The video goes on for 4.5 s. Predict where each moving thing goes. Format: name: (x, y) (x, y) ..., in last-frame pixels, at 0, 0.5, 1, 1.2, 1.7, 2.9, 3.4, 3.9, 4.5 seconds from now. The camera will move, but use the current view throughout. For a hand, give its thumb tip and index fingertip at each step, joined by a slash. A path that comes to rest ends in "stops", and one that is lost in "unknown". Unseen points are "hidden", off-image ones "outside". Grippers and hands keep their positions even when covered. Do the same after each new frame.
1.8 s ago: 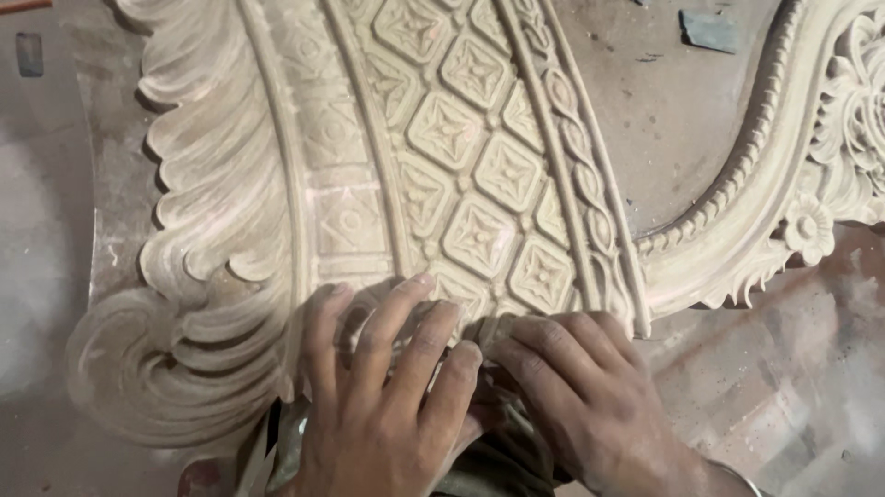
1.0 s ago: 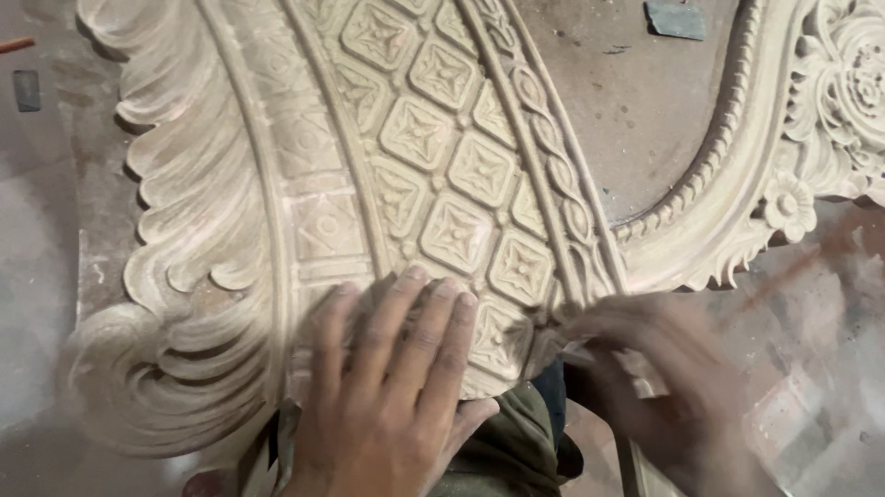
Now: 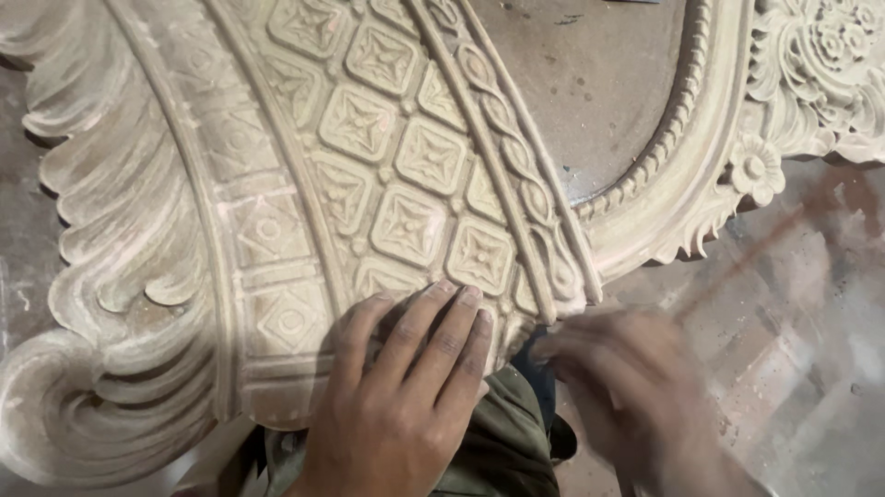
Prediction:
small folded piece of dark sandpaper: hidden hidden hidden hidden hidden (509, 238) (458, 224) (457, 231) (534, 244)
left hand: (475, 364)/(477, 324) (491, 392)/(470, 297) (493, 392)/(424, 263) (489, 381)/(422, 273) (490, 385)/(456, 274) (506, 372)/(447, 261) (501, 371)/(447, 262) (495, 372)/(423, 274) (499, 380)/(423, 286)
right hand: (537, 355)/(529, 343) (532, 341)/(523, 315) (491, 284)/(487, 264) (486, 287)/(482, 259) (521, 250)/(516, 216) (519, 254)/(513, 234) (481, 255)/(475, 222) (469, 259)/(458, 211) (455, 274)/(440, 244)

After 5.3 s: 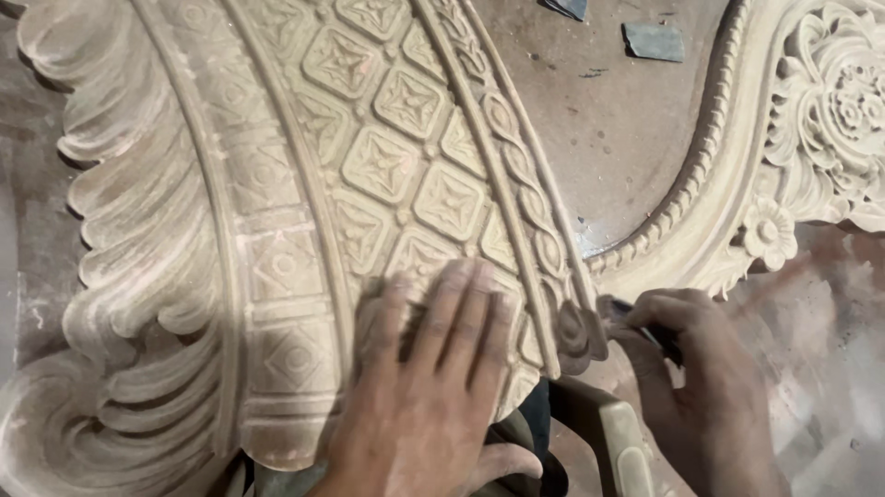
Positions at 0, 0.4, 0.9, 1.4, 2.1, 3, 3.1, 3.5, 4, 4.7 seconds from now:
small folded piece of dark sandpaper: (639, 324) (626, 306) (583, 347) (537, 319) hidden hidden hidden hidden hidden (607, 346)
left hand: (555, 462)/(500, 286) (551, 466)/(537, 358) (533, 464)/(520, 349) (517, 436)/(512, 346) (533, 435)/(517, 327) (534, 391)/(510, 365) (541, 413)/(508, 358) (535, 414)/(506, 354) (499, 388)/(472, 258) (478, 294)/(475, 259)
right hand: (619, 335)/(633, 311) (623, 341)/(630, 320) (589, 366)/(598, 331) (548, 347)/(555, 340) (583, 364)/(586, 346) (512, 223)/(527, 223) (513, 217)/(528, 225) (511, 233)/(520, 230) (566, 310)/(563, 281) (586, 327)/(591, 317)

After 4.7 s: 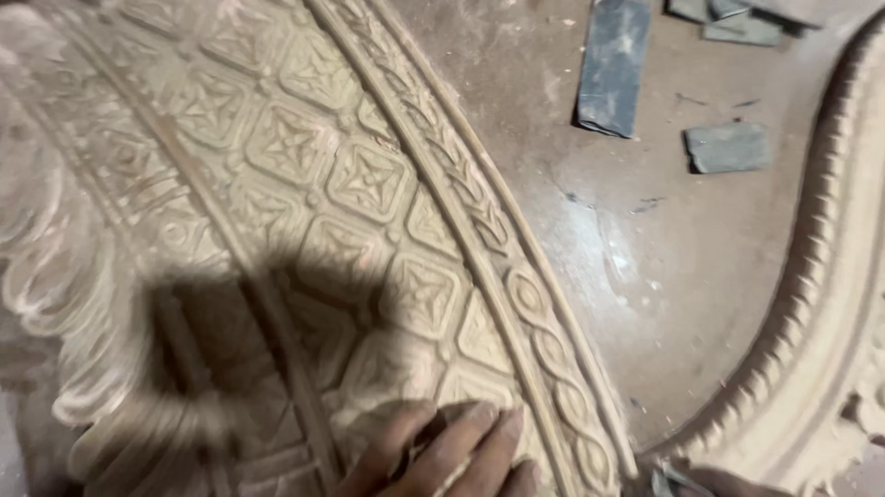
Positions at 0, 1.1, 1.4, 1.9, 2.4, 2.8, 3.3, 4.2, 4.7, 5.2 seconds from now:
small folded piece of dark sandpaper: (672, 479) outside outside (451, 446) hidden hidden hidden (432, 485) hidden hidden
left hand: (522, 496)/(520, 457) outside outside/(414, 479) outside/(384, 479) outside/(387, 491) outside/(386, 470) outside/(390, 476) outside/(350, 453) outside/(335, 406) outside/(342, 399)
right hand: (650, 448)/(657, 435) outside/(665, 472) outside (477, 474)/(463, 444) (468, 476)/(450, 431) (482, 488)/(474, 449) (510, 488)/(505, 454) outside/(457, 462) (393, 469)/(372, 410) (435, 469)/(427, 419)

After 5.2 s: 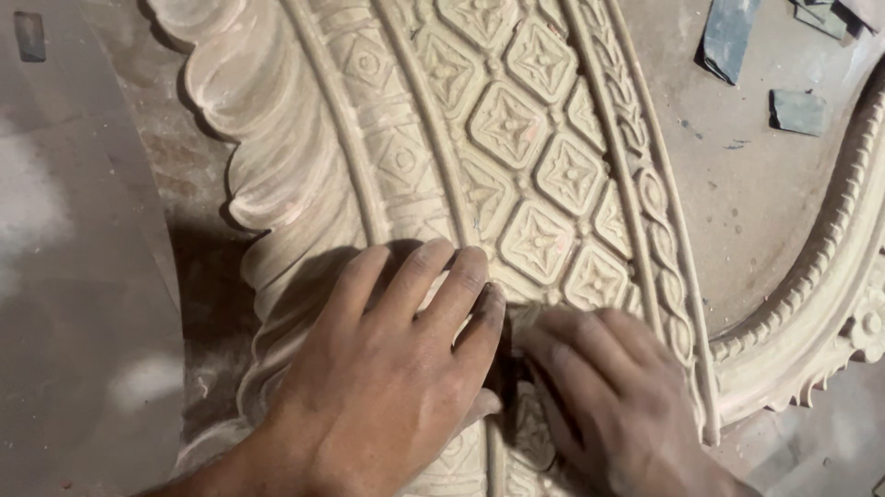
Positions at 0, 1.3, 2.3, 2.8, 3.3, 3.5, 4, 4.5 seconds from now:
small folded piece of dark sandpaper: hidden hidden (536, 328) (627, 322) (569, 283) hidden hidden hidden
left hand: (494, 412)/(486, 300) (502, 455)/(487, 359) (452, 371)/(442, 350) (532, 496)/(541, 315) (505, 426)/(502, 340) (504, 405)/(502, 344) (500, 384)/(500, 342) (490, 405)/(493, 306)
right hand: (541, 376)/(546, 328) (513, 292)/(512, 262) (490, 294)/(501, 287) (616, 350)/(612, 327) (551, 294)/(550, 266) (545, 297)/(535, 249) (537, 294)/(522, 242) (533, 252)/(523, 206)

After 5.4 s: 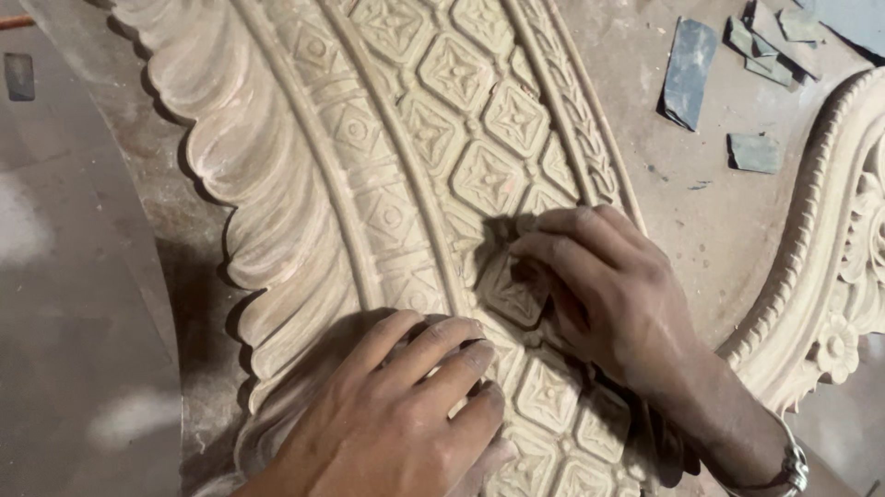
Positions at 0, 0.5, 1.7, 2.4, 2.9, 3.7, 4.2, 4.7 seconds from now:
left hand: (503, 458)/(484, 405) (515, 463)/(505, 352) (500, 463)/(498, 351) (507, 459)/(500, 348) (506, 466)/(509, 349) (527, 405)/(527, 329) (525, 357)/(522, 311) (530, 363)/(513, 333)
right hand: (529, 287)/(523, 257) (540, 278)/(527, 265) (551, 309)/(553, 288) (548, 309)/(548, 295) (538, 305)/(540, 259) (617, 361)/(630, 342) (596, 385)/(600, 366) (570, 347)/(567, 288)

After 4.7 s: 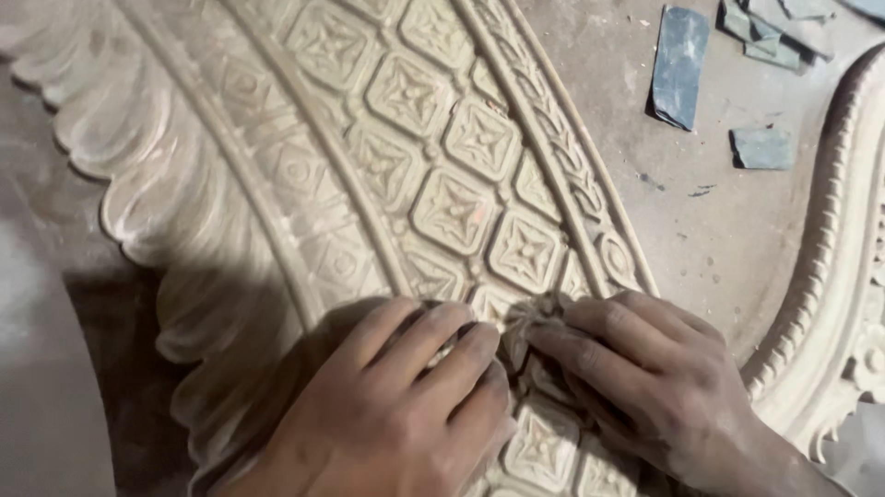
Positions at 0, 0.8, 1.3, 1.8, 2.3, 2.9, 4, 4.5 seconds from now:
small folded piece of dark sandpaper: hidden hidden hidden (621, 346) (604, 356) (574, 327) (599, 309) (591, 406)
left hand: (496, 420)/(480, 382) (476, 406)/(487, 360) (487, 409)/(491, 363) (517, 474)/(529, 354) (513, 484)/(515, 356) (514, 484)/(511, 364) outside/(540, 370) (507, 444)/(508, 340)
right hand: (549, 390)/(538, 325) (576, 388)/(554, 343) (565, 375)/(560, 340) (580, 338)/(571, 314) (573, 333)/(583, 324) (566, 329)/(583, 327) (596, 375)/(590, 340) (556, 377)/(569, 361)

